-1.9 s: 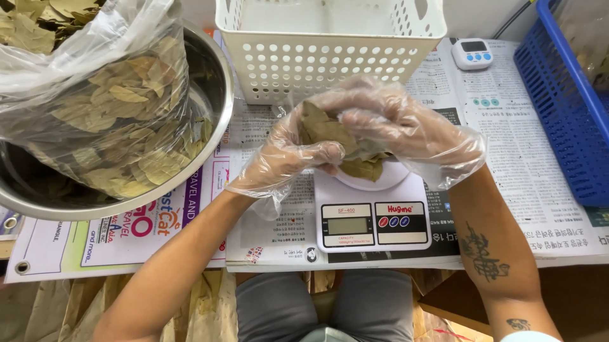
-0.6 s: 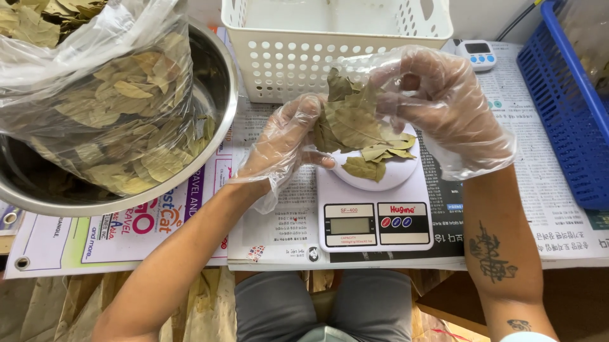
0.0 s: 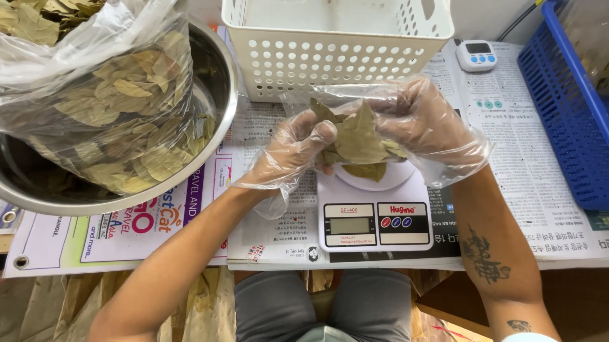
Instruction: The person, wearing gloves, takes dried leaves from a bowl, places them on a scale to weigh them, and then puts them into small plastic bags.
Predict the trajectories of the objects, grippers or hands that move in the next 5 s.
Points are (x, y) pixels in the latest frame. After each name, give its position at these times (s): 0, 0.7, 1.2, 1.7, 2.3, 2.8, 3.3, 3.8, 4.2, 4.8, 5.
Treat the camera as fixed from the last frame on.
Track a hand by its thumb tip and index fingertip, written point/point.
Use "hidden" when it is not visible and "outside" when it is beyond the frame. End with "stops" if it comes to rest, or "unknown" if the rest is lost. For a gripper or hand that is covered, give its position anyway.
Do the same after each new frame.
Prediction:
small plastic bag filled with bay leaves: (354, 131) (366, 105) (351, 118) (343, 111) (347, 109) (352, 106) (333, 59) outside outside outside outside
left hand: (332, 125)/(340, 123) (330, 114)/(339, 98) (345, 148)/(343, 114) (340, 129)/(340, 114) (330, 120)/(345, 121) (327, 118)/(344, 127) (313, 103)/(334, 107) (295, 77)/(314, 87) (323, 121)/(337, 109) (491, 124)/(472, 122) outside
right hand: (384, 126)/(355, 118) (392, 107)/(361, 88) (380, 110)/(355, 96) (363, 100)/(343, 92) (389, 102)/(385, 78) (397, 73)/(376, 62) (388, 26)/(372, 20) outside (573, 17)/outside outside outside

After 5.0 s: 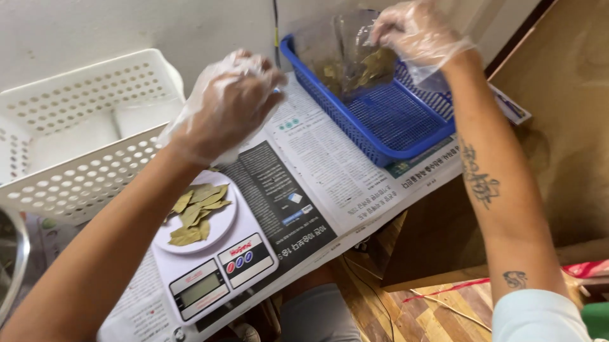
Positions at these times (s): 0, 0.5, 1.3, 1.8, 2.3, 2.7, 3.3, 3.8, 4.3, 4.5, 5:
small clear plastic bag: hidden hidden hidden hidden hidden hidden hidden (114, 125) (50, 203) (80, 194) (96, 192)
left hand: (286, 92)/(278, 90) (333, 49)/(336, 60) (329, 65)/(313, 35) (298, 56)/(285, 33) (195, 142)/(198, 125) (131, 208)/(123, 233) (137, 231)/(137, 230) (144, 234)/(145, 221) (67, 232)/(62, 202) (51, 232)/(16, 188) (65, 208)/(75, 216)
right hand: (382, 38)/(373, 45) (374, 66)/(371, 47) (351, 112)/(342, 90) (367, 108)/(362, 98) (241, 110)/(234, 101) (123, 116)/(124, 111) (155, 140)/(122, 135) (130, 107)/(127, 108) (82, 166)/(85, 175) (114, 170)/(118, 183) (127, 213)/(129, 203)

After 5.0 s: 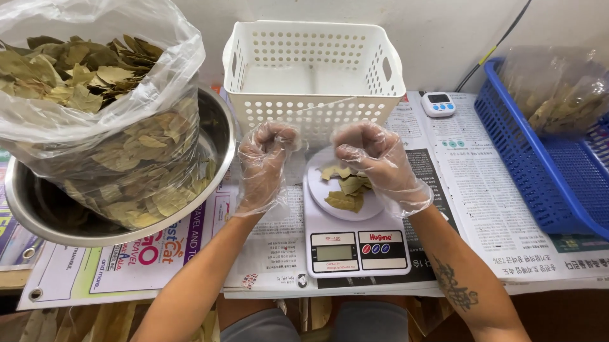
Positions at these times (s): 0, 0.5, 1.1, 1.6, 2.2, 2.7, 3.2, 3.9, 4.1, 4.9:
small clear plastic bag: (322, 122) (325, 124) (321, 125) (317, 120) (314, 145) (318, 154) (314, 156) (303, 141) stops
small bunch of dried bay leaves: (347, 186) (347, 186) (347, 186) (347, 186) (347, 186) (347, 186) (345, 185) (342, 183) (337, 176) (338, 179)
left hand: (296, 124)/(295, 133) (286, 121)/(296, 138) (286, 122)/(295, 139) (287, 123)/(293, 136) (306, 131)/(308, 141) (342, 187)/(328, 116) (339, 159)/(361, 150) (319, 148)/(285, 92) (319, 150)/(286, 92) (318, 148)/(289, 109)
right hand: (338, 151)/(333, 143) (366, 131)/(360, 130) (350, 139)/(352, 123) (338, 139)/(349, 126) (352, 143)/(323, 127) (358, 163)/(327, 124) (364, 171)/(319, 141) (331, 210)/(317, 165) (328, 190)/(318, 169) (324, 203)/(317, 167)

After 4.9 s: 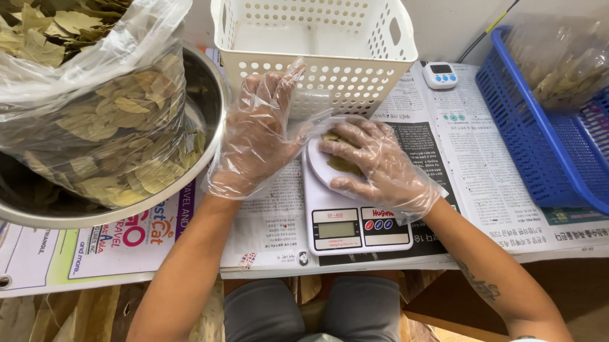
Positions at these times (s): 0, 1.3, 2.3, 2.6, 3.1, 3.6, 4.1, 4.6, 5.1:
small clear plastic bag: (308, 112) (304, 115) (317, 126) (317, 127) (321, 129) stops
small bunch of dried bay leaves: (341, 154) (350, 165) (346, 181) (349, 190) (379, 192) (419, 100) (363, 83) (351, 96) (385, 100)
left hand: (322, 120)/(294, 74) (319, 124)/(301, 72) (317, 137)/(304, 84) (317, 143)/(304, 89) (318, 149)/(308, 91) (328, 156)/(310, 93) (343, 154)/(307, 79) (338, 151)/(301, 80) (334, 148)/(296, 75)
right hand: (331, 179)/(323, 140) (338, 205)/(329, 155) (353, 199)/(318, 177) (344, 197)/(326, 191) (358, 181)/(355, 176) (395, 114)/(395, 104) (348, 110)/(356, 87) (347, 115)/(358, 103) (389, 108)/(389, 102)

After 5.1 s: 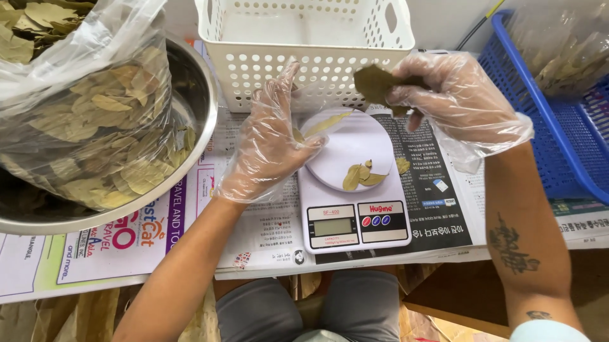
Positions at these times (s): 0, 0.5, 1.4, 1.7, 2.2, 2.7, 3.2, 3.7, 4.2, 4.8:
small clear plastic bag: (322, 119) (323, 119) (327, 118) (324, 113) (324, 109) (322, 107) (325, 108) (321, 109) (327, 115) (335, 123)
small bunch of dried bay leaves: (383, 87) (332, 113) (328, 118) (323, 114) (323, 110) (321, 107) (323, 108) (320, 109) (327, 116) (334, 124)
left hand: (330, 139)/(289, 64) (341, 140)/(311, 69) (345, 142)/(309, 69) (344, 136)/(303, 64) (344, 131)/(302, 60) (343, 128)/(297, 58) (341, 128)/(295, 58) (341, 126)/(297, 61) (345, 135)/(305, 67) (340, 144)/(305, 84)
right hand: (387, 96)/(387, 90) (354, 112)/(342, 110) (350, 104)/(347, 101) (407, 81)/(403, 79) (411, 165)/(410, 161) (411, 168)/(411, 162) (422, 173)/(411, 160) (382, 157)/(372, 146) (381, 180)/(349, 182) (398, 114)/(391, 104)

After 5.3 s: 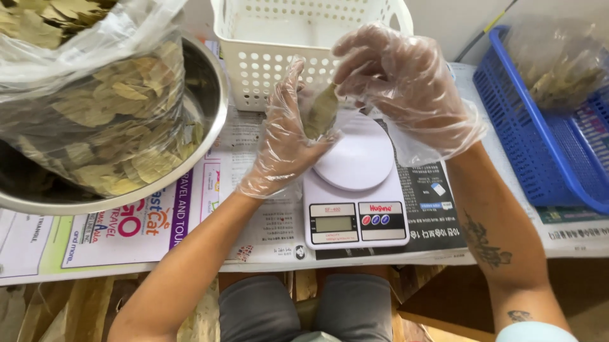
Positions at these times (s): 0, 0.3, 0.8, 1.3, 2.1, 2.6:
small clear plastic bag: (322, 110) (301, 95) (338, 94) (334, 102) (327, 112) (335, 101)
small bunch of dried bay leaves: (322, 111) (298, 95) (338, 91) (334, 102) (326, 114) (332, 101)
left hand: (346, 131)/(294, 64) (326, 105)/(257, 47) (332, 119)/(295, 50) (335, 129)/(313, 70) (326, 125)/(322, 90) (331, 126)/(330, 88)
right hand: (347, 80)/(339, 63) (315, 87)/(317, 85) (366, 66)/(363, 54) (347, 71)/(356, 71) (391, 100)/(378, 102) (349, 72)/(349, 63)

